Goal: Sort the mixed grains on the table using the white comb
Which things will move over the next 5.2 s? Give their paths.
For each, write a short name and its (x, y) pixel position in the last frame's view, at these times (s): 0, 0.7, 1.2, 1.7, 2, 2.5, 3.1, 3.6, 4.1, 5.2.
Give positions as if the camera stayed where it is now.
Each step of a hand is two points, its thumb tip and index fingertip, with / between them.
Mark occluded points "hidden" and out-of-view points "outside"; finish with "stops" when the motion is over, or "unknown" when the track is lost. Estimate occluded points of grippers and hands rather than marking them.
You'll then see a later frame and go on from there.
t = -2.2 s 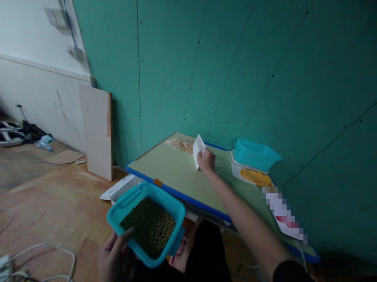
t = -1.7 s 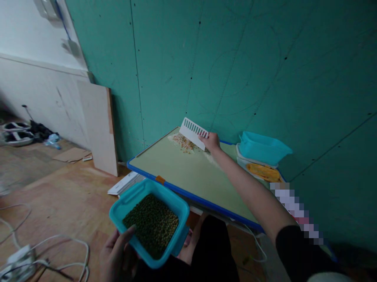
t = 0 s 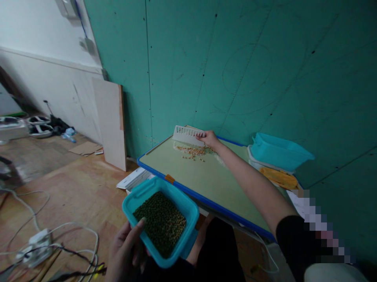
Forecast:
white slotted comb: (190, 136) (193, 138) (193, 143) (190, 141) (188, 141) (190, 149) (191, 143) (186, 150) (226, 152) (226, 155)
pile of mixed grains: (194, 151) (194, 152) (195, 154) (194, 154) (193, 155) (195, 156) (195, 159) (194, 160) (198, 157) (198, 157)
left hand: (145, 217)/(144, 224) (145, 217)/(144, 232) (145, 219)/(145, 230) (145, 217)/(146, 227) (143, 218)/(145, 229) (144, 217)/(144, 230) (144, 218)/(143, 228) (145, 217)/(142, 230) stops
right hand: (193, 138)/(196, 137) (198, 141)/(200, 141) (199, 146)/(200, 145) unknown

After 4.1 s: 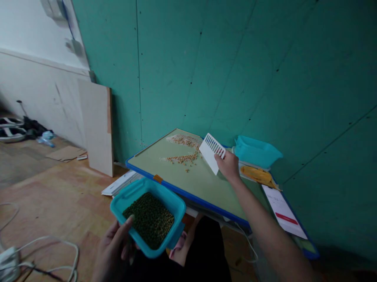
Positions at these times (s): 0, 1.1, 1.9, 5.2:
white slotted comb: (211, 153) (211, 155) (197, 156) (208, 170)
teal container of beans: (148, 215) (149, 213) (149, 215) (164, 214)
left hand: (135, 217)/(131, 228) (137, 218)/(130, 230) (139, 219)/(137, 225) (149, 214)/(148, 227)
right hand: (217, 154)/(216, 155) (216, 158)/(215, 158) (205, 160)/(207, 162) (218, 175)/(217, 177)

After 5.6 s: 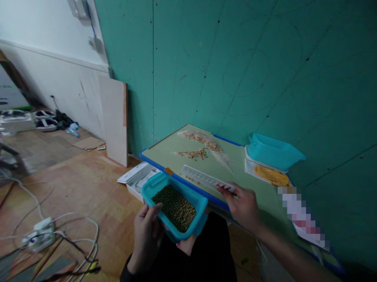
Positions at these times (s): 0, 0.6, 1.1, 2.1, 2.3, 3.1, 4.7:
white slotted comb: (206, 180) (210, 156) (205, 156) (214, 159) (215, 162) (217, 190) (189, 147)
pile of mixed grains: (195, 154) (187, 154) (187, 157) (188, 154) (188, 155) (195, 139) (195, 139)
left hand: (162, 201)/(159, 213) (160, 201)/(157, 214) (159, 201)/(158, 214) (160, 202)/(157, 215) (159, 202)/(157, 215) (160, 202)/(155, 215) (155, 200)/(147, 215)
right hand: (219, 187)/(216, 187) (219, 159)/(220, 160) (213, 158)/(215, 158) (222, 163)/(223, 162) (224, 166)/(224, 166) (232, 198)/(227, 197) (196, 150)/(197, 151)

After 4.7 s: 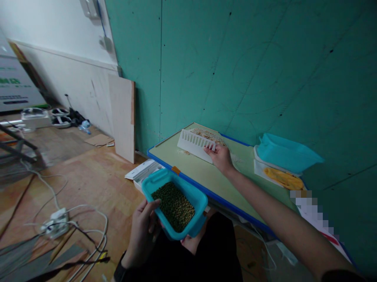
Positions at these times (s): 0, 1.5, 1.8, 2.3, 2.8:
white slotted comb: (196, 146) (187, 151) (186, 154) (208, 162) (212, 181)
right hand: (204, 149)/(204, 150) (194, 153)/(195, 154) (194, 156)/(195, 156) (217, 167)/(217, 168) (224, 189)/(220, 190)

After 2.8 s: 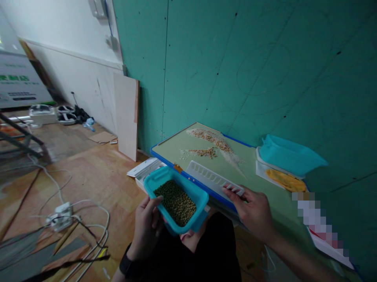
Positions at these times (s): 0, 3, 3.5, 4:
white slotted comb: (214, 179) (225, 160) (222, 170) (218, 186)
teal container of beans: (176, 199) (183, 204) (187, 205) (188, 204)
pile of mixed grains: (204, 153) (204, 153) (212, 152) (212, 152)
left hand: (163, 194)/(157, 208) (170, 200)/(170, 205) (175, 204)/(169, 218) (177, 209)/(173, 215)
right hand: (225, 188)/(222, 188) (235, 164)/(234, 167) (233, 178)/(228, 179) (234, 196)/(228, 194)

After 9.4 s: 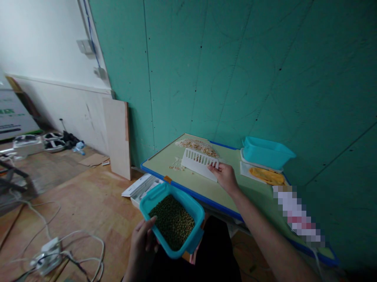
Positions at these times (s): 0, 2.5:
white slotted comb: (200, 164) (185, 161)
teal container of beans: (172, 219) (161, 208)
left hand: (157, 234)/(154, 222) (147, 209)/(142, 228)
right hand: (207, 166)/(207, 168) (191, 162)/(192, 164)

